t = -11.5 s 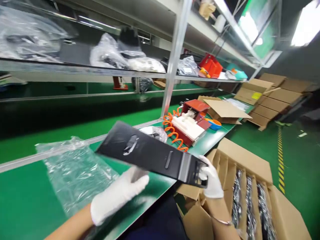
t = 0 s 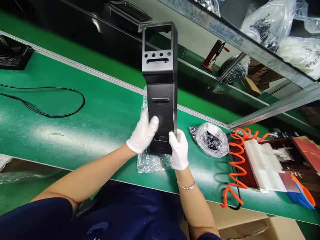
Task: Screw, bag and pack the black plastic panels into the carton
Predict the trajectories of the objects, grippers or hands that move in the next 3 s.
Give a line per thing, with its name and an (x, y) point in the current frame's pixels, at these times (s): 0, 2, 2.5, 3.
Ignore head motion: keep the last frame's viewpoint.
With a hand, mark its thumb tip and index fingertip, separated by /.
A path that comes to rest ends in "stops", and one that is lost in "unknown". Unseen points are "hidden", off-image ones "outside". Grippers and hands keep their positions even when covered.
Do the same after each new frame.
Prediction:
black plastic panel: (161, 90) (159, 100) (156, 102) (156, 97)
right hand: (170, 131)/(171, 130) (155, 152)/(155, 128) (153, 148)/(154, 148) (184, 132)/(178, 125)

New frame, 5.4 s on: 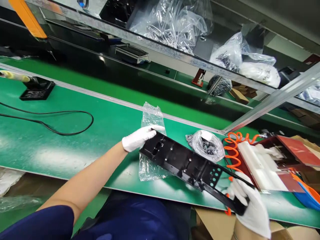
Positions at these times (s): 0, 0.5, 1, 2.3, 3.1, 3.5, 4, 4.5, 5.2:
black plastic panel: (190, 168) (231, 182) (211, 174) (202, 165) (198, 166) (199, 166) (194, 165) (199, 166) (183, 169)
clear plastic bag: (151, 147) (150, 127) (141, 112) (142, 116) (142, 114) (141, 112) hidden hidden (140, 110)
left hand: (158, 128)/(161, 126) (146, 107)/(143, 108) (154, 133)/(150, 135) (153, 139)/(151, 141) (154, 136)/(152, 138) (152, 135)/(151, 137) unknown
right hand: (237, 181)/(237, 178) (282, 231)/(281, 231) (247, 205)/(248, 200) (234, 196)/(240, 205) (231, 195)/(235, 200) (231, 196)/(238, 205) (229, 195)/(230, 193) (230, 195)/(235, 203) (218, 189)/(217, 185)

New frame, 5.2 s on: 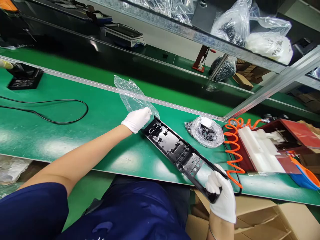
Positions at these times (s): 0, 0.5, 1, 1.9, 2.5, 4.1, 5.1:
black plastic panel: (181, 155) (180, 154) (178, 153) (188, 148) (178, 151) (163, 139) (167, 133)
clear plastic bag: (135, 98) (142, 101) (138, 102) (140, 101) (140, 106) (157, 128) (165, 132)
left hand: (149, 114)/(147, 115) (148, 124)/(149, 124) (151, 123)/(150, 124) (142, 116)/(141, 119) (152, 123)/(150, 126) (175, 156)/(172, 156) unknown

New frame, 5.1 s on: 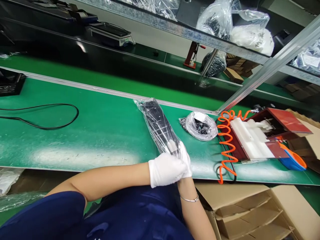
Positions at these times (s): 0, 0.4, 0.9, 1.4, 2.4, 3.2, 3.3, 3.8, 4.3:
black plastic panel: (162, 131) (165, 136) (166, 135) (168, 140) (168, 143) (168, 142) stops
clear plastic bag: (160, 129) (165, 139) (167, 142) (168, 145) (167, 148) (166, 146) (165, 145) (163, 141) (164, 143)
right hand: (180, 143)/(172, 141) (190, 162)/(185, 167) (213, 165)/(211, 164) (180, 152)/(181, 148) (186, 165)/(184, 161) (187, 165)/(184, 160) (187, 165)/(184, 161) (186, 165)/(184, 161) (182, 166)/(182, 157)

